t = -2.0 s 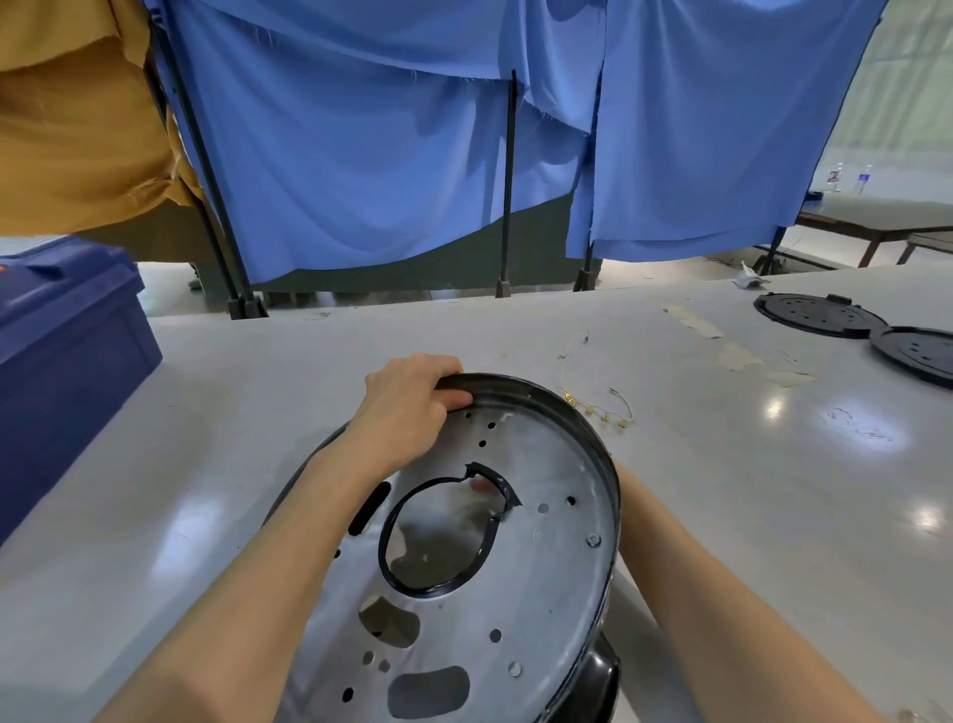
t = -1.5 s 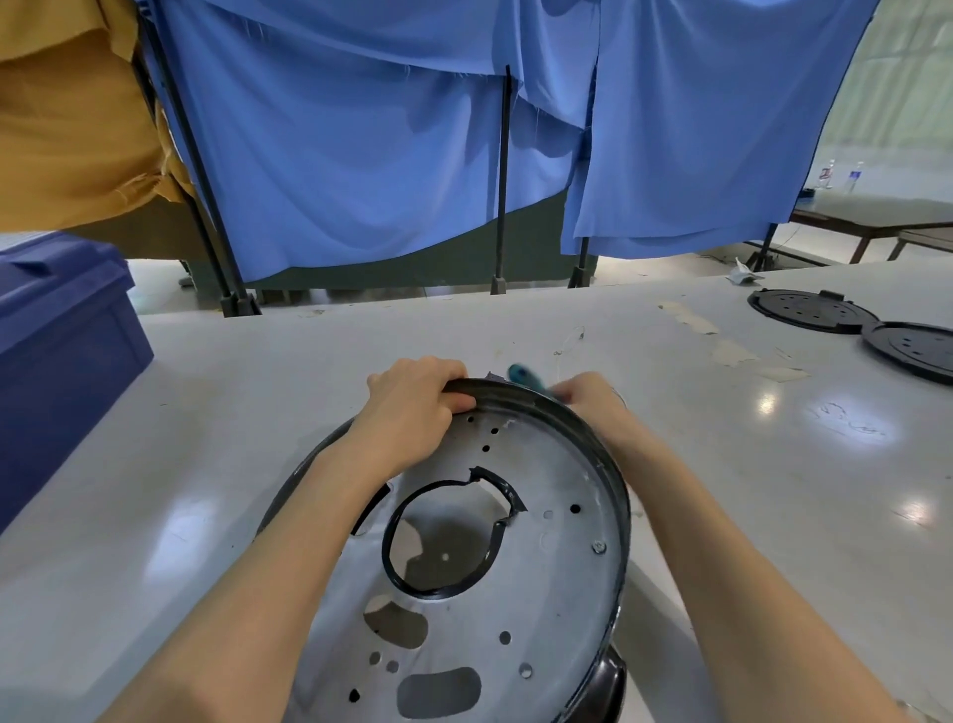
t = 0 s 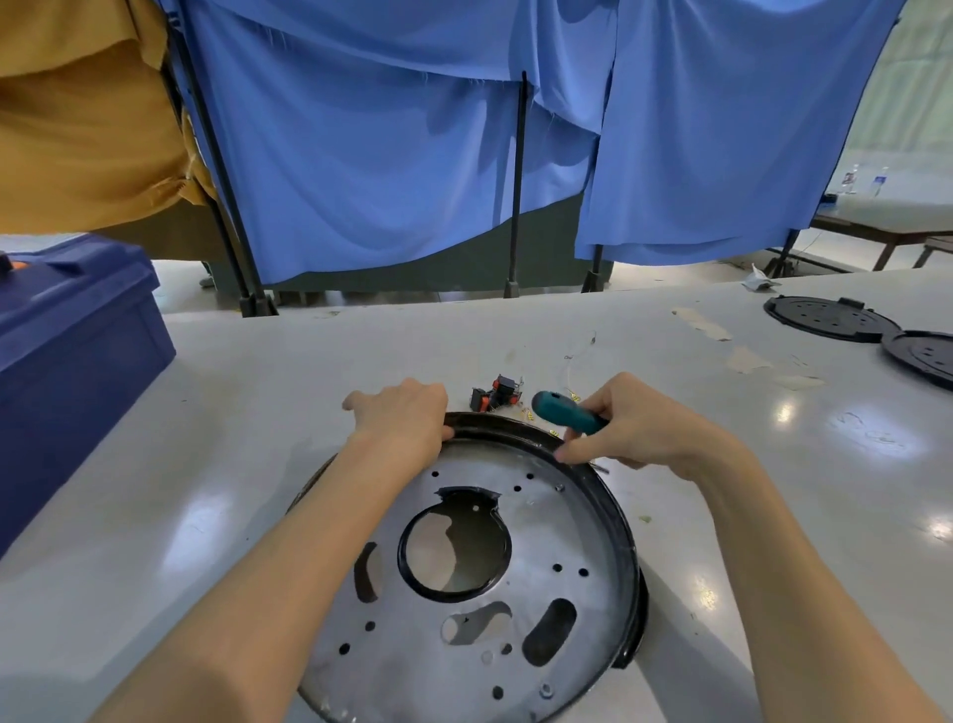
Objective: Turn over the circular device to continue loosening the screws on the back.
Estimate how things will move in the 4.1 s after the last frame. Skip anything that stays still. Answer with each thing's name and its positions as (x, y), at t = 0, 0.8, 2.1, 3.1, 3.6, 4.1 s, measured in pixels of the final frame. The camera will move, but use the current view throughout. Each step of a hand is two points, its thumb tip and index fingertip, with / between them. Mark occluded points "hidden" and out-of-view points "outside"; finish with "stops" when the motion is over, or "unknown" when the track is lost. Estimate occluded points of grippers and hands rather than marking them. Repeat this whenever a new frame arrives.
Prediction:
round metal cooker base with holes: (468, 581) (496, 576) stops
teal-handled screwdriver: (581, 419) (567, 391) (558, 372) (488, 352) (487, 353) (500, 357)
left hand: (447, 419)/(424, 413) (494, 426)/(491, 425) (478, 417)/(482, 423) (515, 283)/(514, 279) (505, 308)/(508, 269) (503, 287)/(519, 289)
right hand: (553, 454)/(578, 456) (532, 394)/(566, 420) (531, 364)/(531, 404) (469, 368)/(487, 376) (470, 377)/(486, 363) (483, 366)/(477, 361)

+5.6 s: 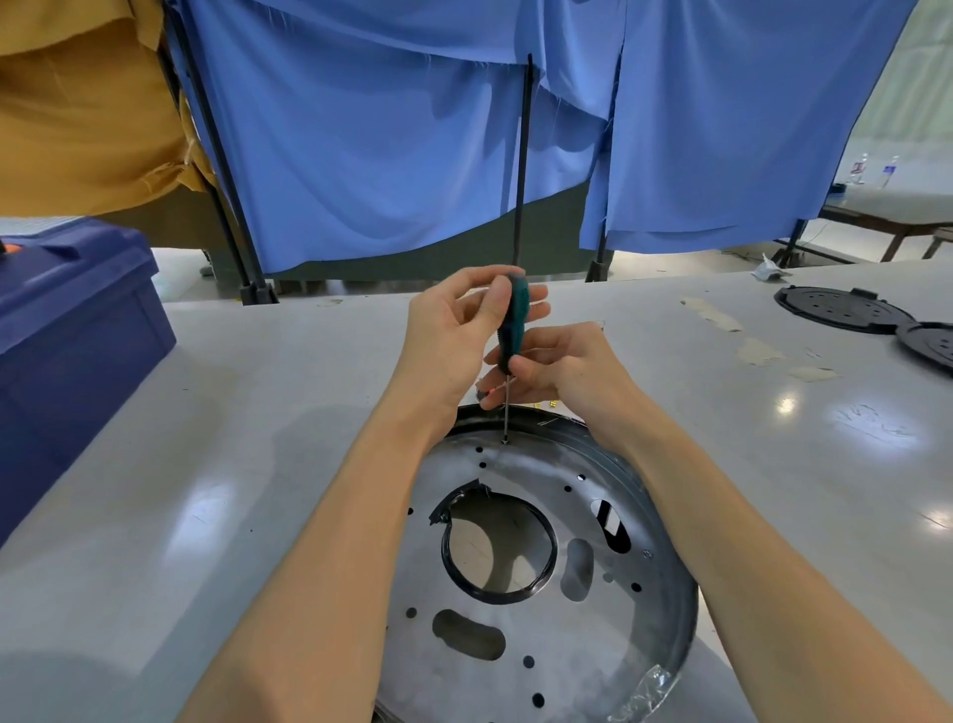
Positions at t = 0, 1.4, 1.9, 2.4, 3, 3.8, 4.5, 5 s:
teal-handled screwdriver: (509, 352) (511, 352) (513, 352) (508, 349) (503, 351) (629, 279) (568, 390) (568, 388)
left hand: (504, 278)/(520, 276) (511, 280)/(532, 272) (534, 292)/(516, 271) (511, 278)/(536, 259) (508, 274)/(530, 278) (513, 413)/(506, 407) (505, 412)/(499, 420) (507, 412)/(508, 400)
right hand: (508, 364)/(495, 362) (504, 352)/(494, 354) (486, 363)/(495, 351) (499, 347)/(493, 348) (506, 357)/(500, 360) (612, 281)/(626, 268) (526, 401)/(550, 400) (529, 402)/(537, 403)

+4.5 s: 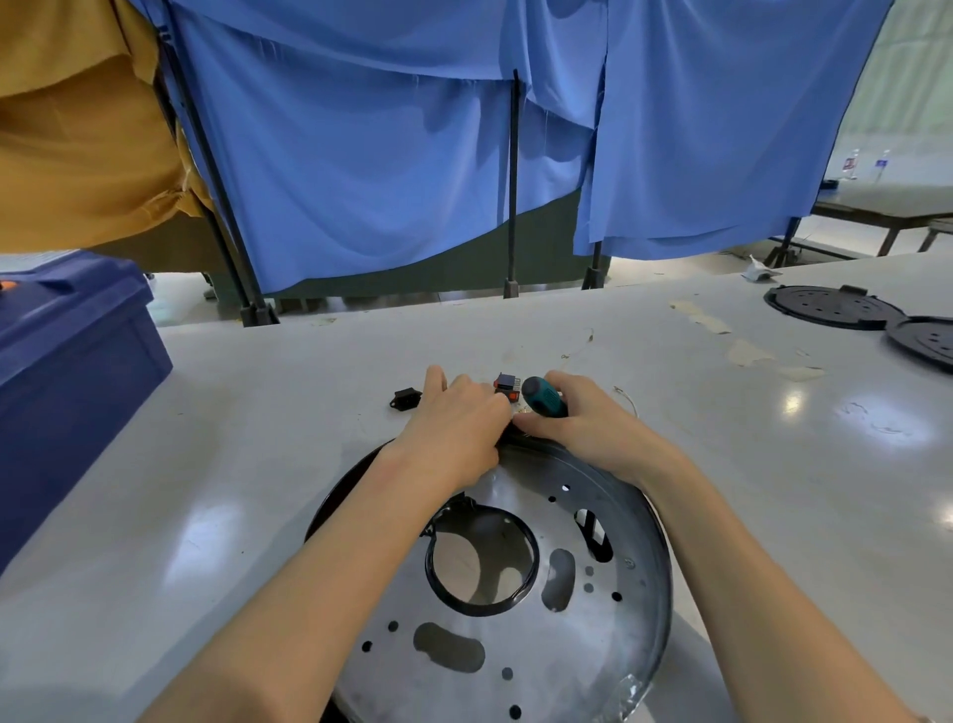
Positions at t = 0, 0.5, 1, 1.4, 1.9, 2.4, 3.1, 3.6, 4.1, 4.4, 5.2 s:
round metal cooker base with holes: (490, 581) (487, 582) (486, 582) (483, 585) (482, 584) (482, 583) (482, 592) (465, 594) (457, 596) (451, 596) (447, 596)
left hand: (488, 424)/(481, 433) (490, 424)/(492, 413) (498, 416)/(500, 420) (500, 426)/(501, 428) (507, 439)/(500, 453) (515, 432)/(521, 419) (482, 450)/(501, 444) (475, 444)/(503, 427) (459, 471)/(478, 422) (465, 480)/(483, 453) (487, 470)/(499, 463)
right hand: (509, 413)/(532, 411) (512, 414)/(520, 414) (515, 414)/(548, 428) (513, 416)/(538, 438) (515, 418)/(544, 430) (515, 416)/(547, 429) (508, 418)/(541, 434) (508, 425)/(543, 447) (508, 430)/(562, 435) (509, 430)/(565, 434) (509, 430)/(559, 439)

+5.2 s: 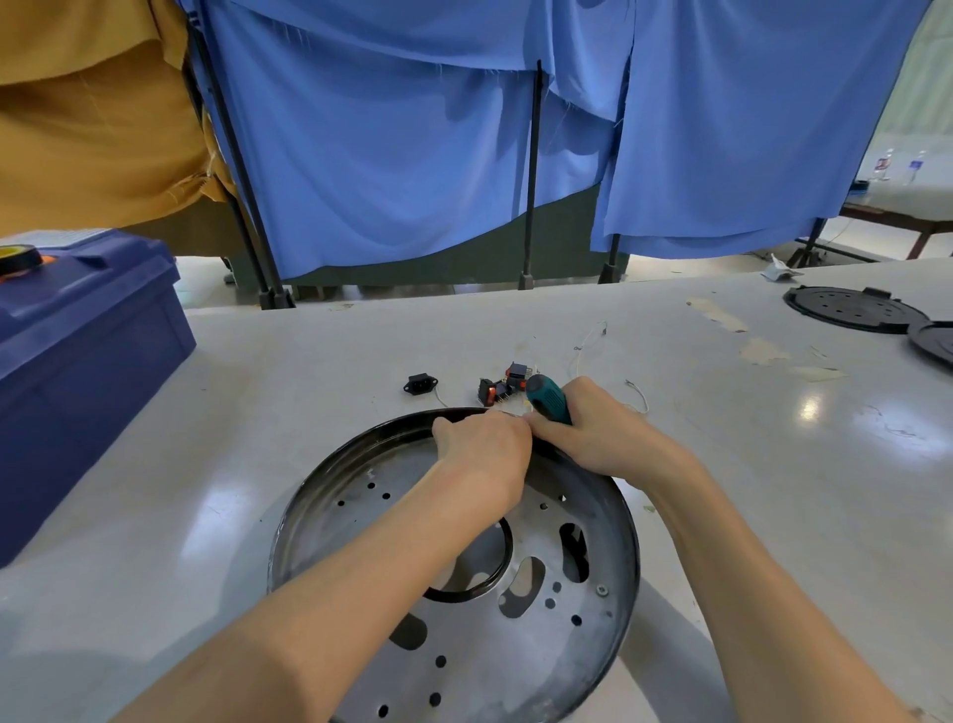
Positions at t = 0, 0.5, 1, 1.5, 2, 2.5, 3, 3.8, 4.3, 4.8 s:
teal-handled screwdriver: (551, 401) (654, 319) (565, 359) (555, 362) (525, 354) (500, 347) (498, 345) (497, 354) (507, 352) (496, 354)
left hand: (497, 453)/(508, 448) (517, 449)/(492, 430) (514, 456)/(486, 426) (514, 457)/(487, 424) (503, 424)/(492, 385) (515, 380)/(516, 367) (519, 357)/(511, 368) (525, 365)/(513, 346) (504, 364)/(514, 371) (523, 373)/(521, 347)
right hand: (520, 415)/(569, 426) (624, 279)/(596, 307) (538, 331)/(537, 373) (527, 332)/(531, 379) (493, 348)/(506, 381) (459, 323)/(515, 303) (464, 308)/(474, 275) (483, 322)/(480, 270) (499, 316)/(486, 279) (462, 324)/(470, 275)

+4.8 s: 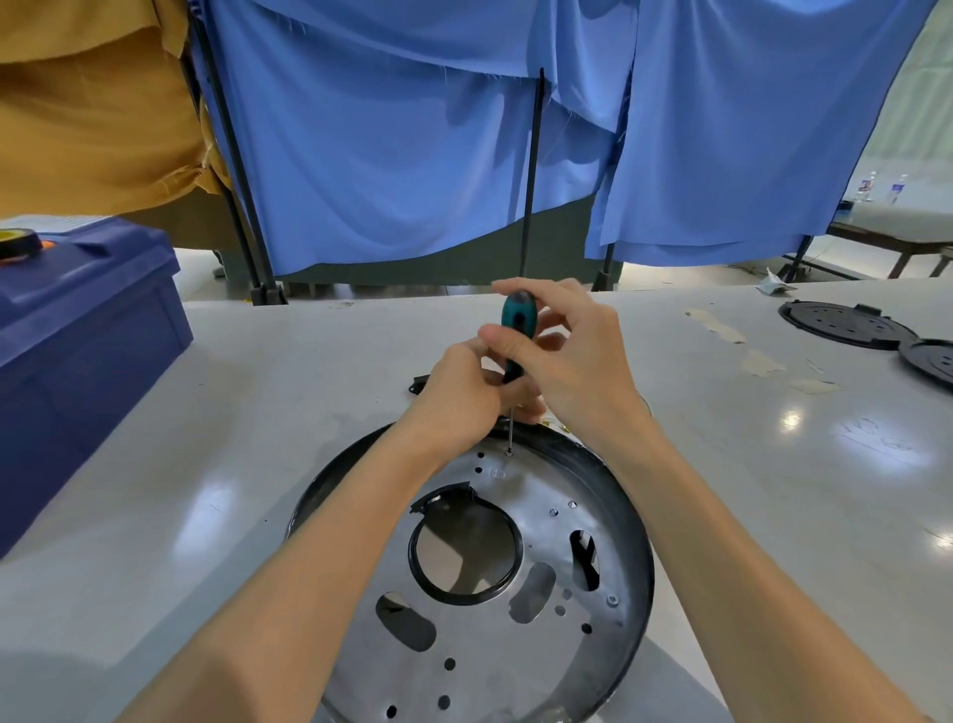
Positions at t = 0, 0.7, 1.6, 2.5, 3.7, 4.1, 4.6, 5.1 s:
round metal cooker base with holes: (471, 574) (471, 574) (470, 571) (457, 576) (435, 555) (437, 554) (432, 556) (427, 554)
teal-handled screwdriver: (515, 358) (521, 357) (655, 298) (565, 422) (565, 413) stops
left hand: (542, 377)/(538, 352) (537, 388)/(538, 359) (513, 465)/(500, 444) (510, 438)/(516, 426) (531, 442)/(525, 426) (518, 449)/(517, 436) (519, 427)/(511, 436) (506, 440)/(506, 422)
right hand: (484, 326)/(494, 278) (501, 323)/(510, 268) (638, 253)/(648, 242) (540, 442)/(567, 444) (535, 430)/(578, 434) (546, 437)/(589, 437) stops

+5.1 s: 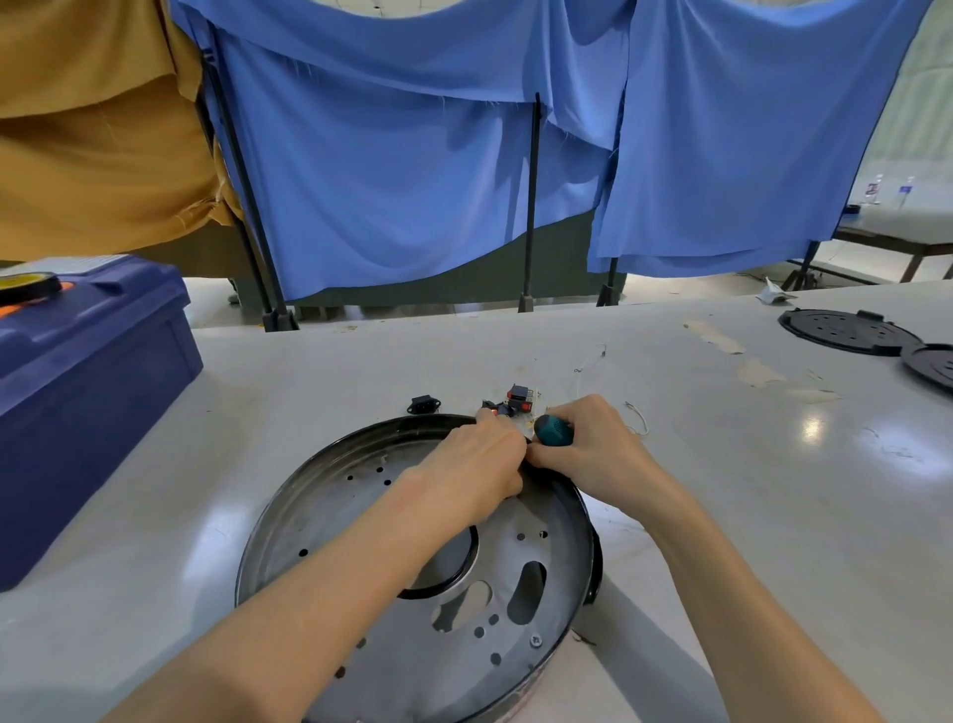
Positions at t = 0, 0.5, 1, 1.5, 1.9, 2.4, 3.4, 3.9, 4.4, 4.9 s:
round metal cooker base with holes: (417, 572) (418, 572) (411, 561) (424, 564) (446, 567) (424, 571) (387, 579) (393, 593) (405, 592) (400, 592)
teal-handled screwdriver: (555, 432) (561, 435) (561, 425) (555, 427) (554, 426) (580, 436) (606, 427) (618, 422) (630, 431) (538, 433)
left hand: (496, 458)/(497, 441) (504, 452)/(517, 436) (511, 449)/(518, 438) (503, 448)/(511, 432) (501, 424)/(482, 414) (445, 403)/(447, 404) (387, 412)/(409, 414) (418, 436)/(427, 439) (455, 432)/(436, 431) (472, 464)/(476, 456)
right hand: (530, 451)/(573, 448) (534, 458)/(575, 457) (531, 439)/(556, 450) (533, 448)/(559, 453) (513, 438)/(524, 444) (575, 467)/(569, 466) (513, 468)/(515, 477) (608, 455)/(606, 457) (614, 462)/(624, 464) (479, 455)/(504, 464)

